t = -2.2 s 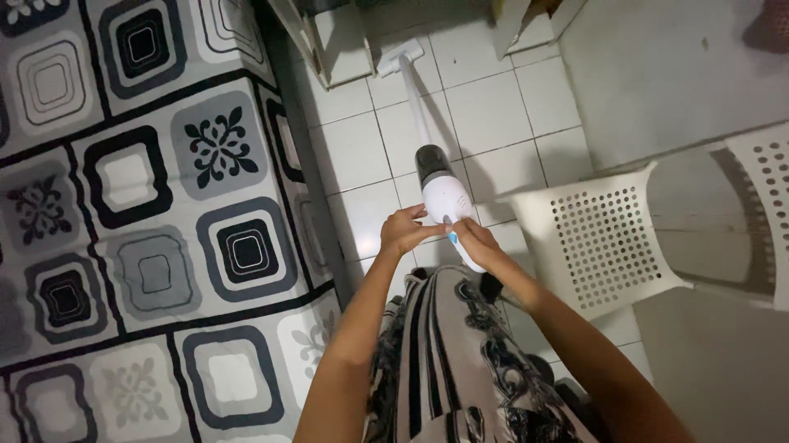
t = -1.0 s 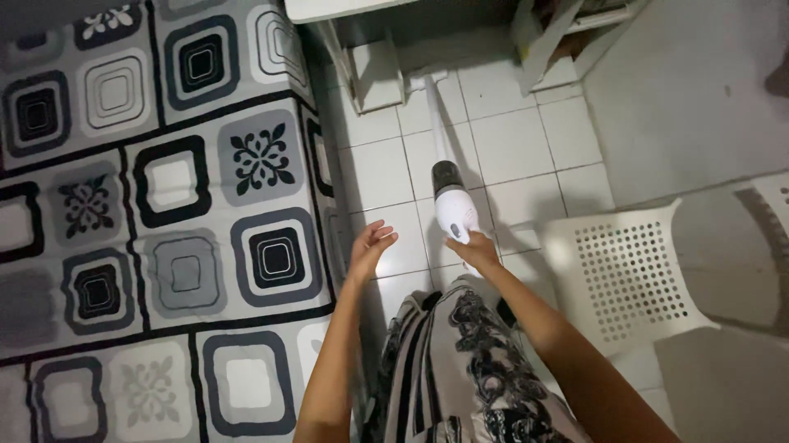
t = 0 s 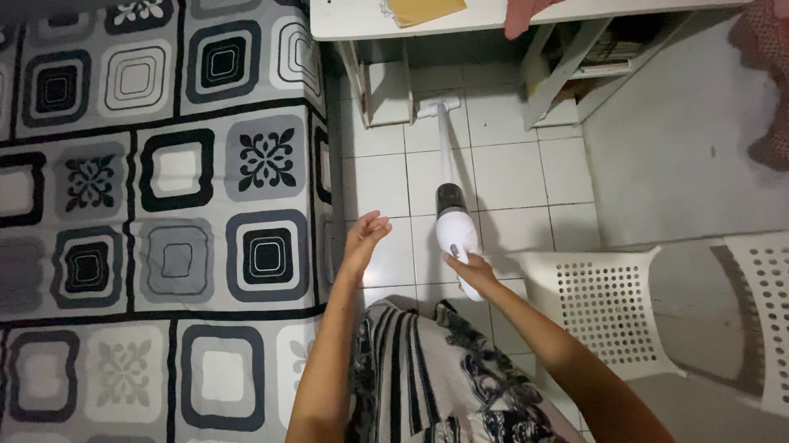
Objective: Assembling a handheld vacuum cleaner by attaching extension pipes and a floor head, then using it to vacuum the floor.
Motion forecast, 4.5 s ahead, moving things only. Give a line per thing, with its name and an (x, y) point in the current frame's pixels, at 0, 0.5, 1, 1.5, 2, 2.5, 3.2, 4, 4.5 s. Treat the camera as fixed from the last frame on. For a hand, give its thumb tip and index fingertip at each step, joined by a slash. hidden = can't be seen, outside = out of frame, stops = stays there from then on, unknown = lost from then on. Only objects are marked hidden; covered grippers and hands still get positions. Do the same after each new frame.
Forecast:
white stick vacuum cleaner: (451, 201) (421, 170) (382, 133) (383, 123) (378, 115) (381, 134) (378, 120) (394, 130) (409, 153)
left hand: (387, 226)/(379, 212) (354, 202)/(350, 189) (301, 168)/(303, 157) (295, 168)/(296, 158) (296, 168)/(298, 158) (305, 162)/(307, 154) (304, 163)/(305, 155) (312, 164)/(314, 157) (330, 165)/(332, 155)
right hand: (444, 254)/(453, 265) (411, 216)/(419, 230) (366, 196)/(378, 196) (366, 181)/(380, 187) (361, 172)/(374, 178) (370, 197)/(378, 200) (369, 186)/(377, 188) (389, 193)/(400, 196) (400, 220)/(415, 225)

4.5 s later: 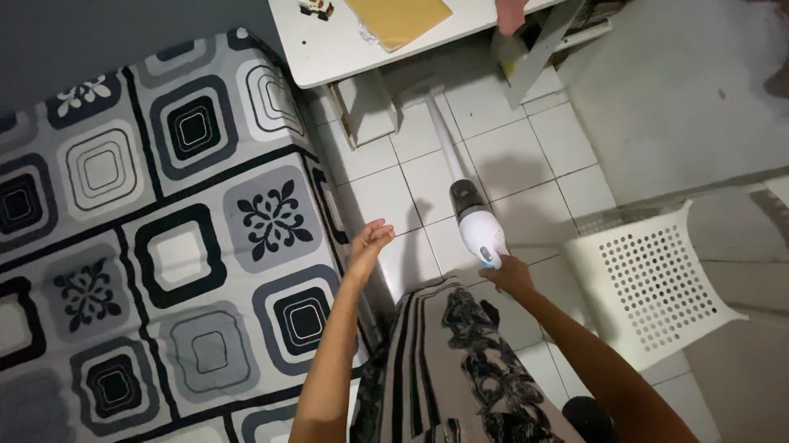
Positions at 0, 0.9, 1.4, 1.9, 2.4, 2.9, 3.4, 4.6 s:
white stick vacuum cleaner: (466, 198) (455, 159) (463, 176) (460, 171) (467, 137) (491, 131) (530, 136) (509, 162)
left hand: (391, 233)/(385, 219) (374, 243)/(369, 231) (377, 237)/(373, 225) (380, 238)/(375, 225) (382, 239)/(377, 227) (420, 223)/(410, 212) (461, 205)/(450, 196) (475, 210)/(464, 199)
right hand: (478, 272)/(491, 272) (450, 224)/(459, 230) (460, 246)/(473, 252) (458, 238)/(470, 247) (463, 199)/(472, 199) (494, 197)/(503, 197) (549, 201)/(556, 194) (520, 226)/(528, 212)

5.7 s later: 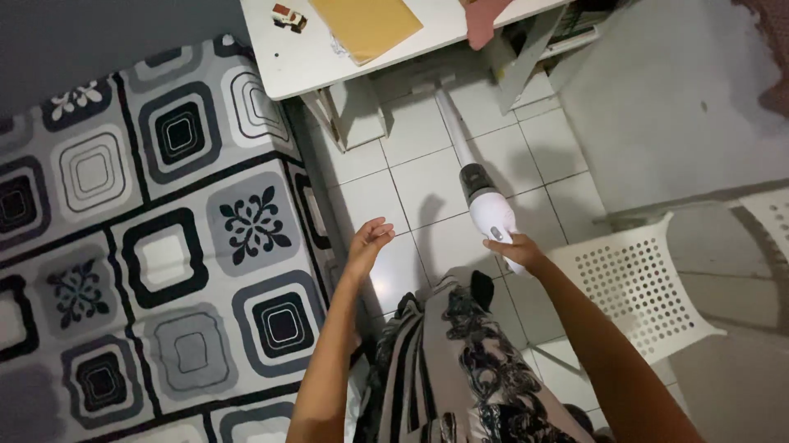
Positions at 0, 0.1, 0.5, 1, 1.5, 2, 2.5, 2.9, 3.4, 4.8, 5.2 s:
white stick vacuum cleaner: (476, 182) (477, 184) (462, 171) (466, 157) (484, 184) (487, 168) (507, 133) (521, 125) (543, 153) (484, 104) (482, 109)
left hand: (391, 232)/(386, 218) (393, 233)/(388, 219) (390, 236)/(385, 221) (383, 236)/(378, 222) (393, 228)/(390, 215) (401, 222)/(398, 209) (422, 211)/(417, 199) (437, 211)/(431, 200) (461, 201)/(454, 190) (403, 178)/(400, 168) (395, 175)/(392, 165)
right hand: (484, 242)/(497, 251) (484, 246)/(497, 255) (457, 230)/(465, 236) (465, 213)/(477, 224) (491, 248)/(508, 264) (489, 229)/(500, 239) (506, 188)/(514, 204) (521, 179)/(527, 194) (547, 208)/(550, 223) (474, 150)/(476, 164) (474, 155)/(476, 172)

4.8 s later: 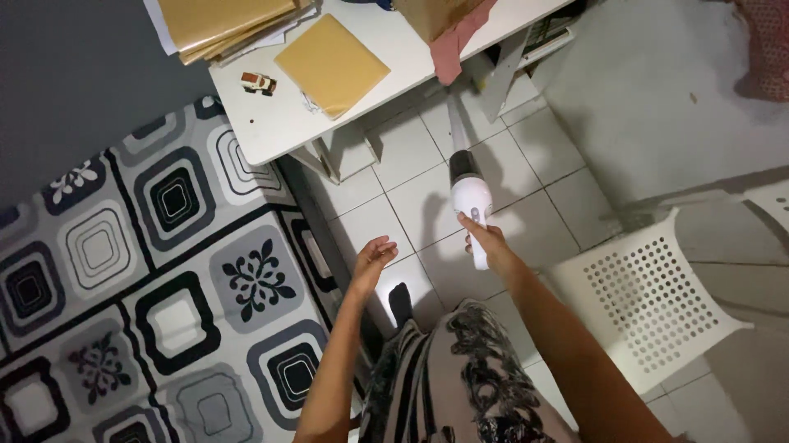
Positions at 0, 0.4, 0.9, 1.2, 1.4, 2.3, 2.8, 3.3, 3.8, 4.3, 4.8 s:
white stick vacuum cleaner: (465, 169) (463, 176) (455, 182) (453, 205) (451, 213) (480, 226) (482, 235) (479, 243) (462, 241) (437, 246) (433, 227)
left hand: (394, 249)/(390, 236) (385, 248)/(382, 234) (378, 249)/(375, 235) (367, 253)/(366, 238) (366, 255)/(366, 240) (382, 278)/(379, 262) (391, 287)/(388, 270) (394, 291)/(390, 275) (389, 299)/(385, 283) (369, 297)/(367, 281) (356, 299)/(355, 284)
right hand: (461, 217)/(465, 228) (460, 224)/(467, 237) (452, 231)/(460, 246) (454, 255)/(462, 272) (452, 262)/(460, 278) (486, 290)/(504, 305) (487, 301)/(507, 311) (482, 313)/(506, 314) (456, 304)/(471, 318) (422, 307)/(430, 309) (418, 281)/(426, 293)

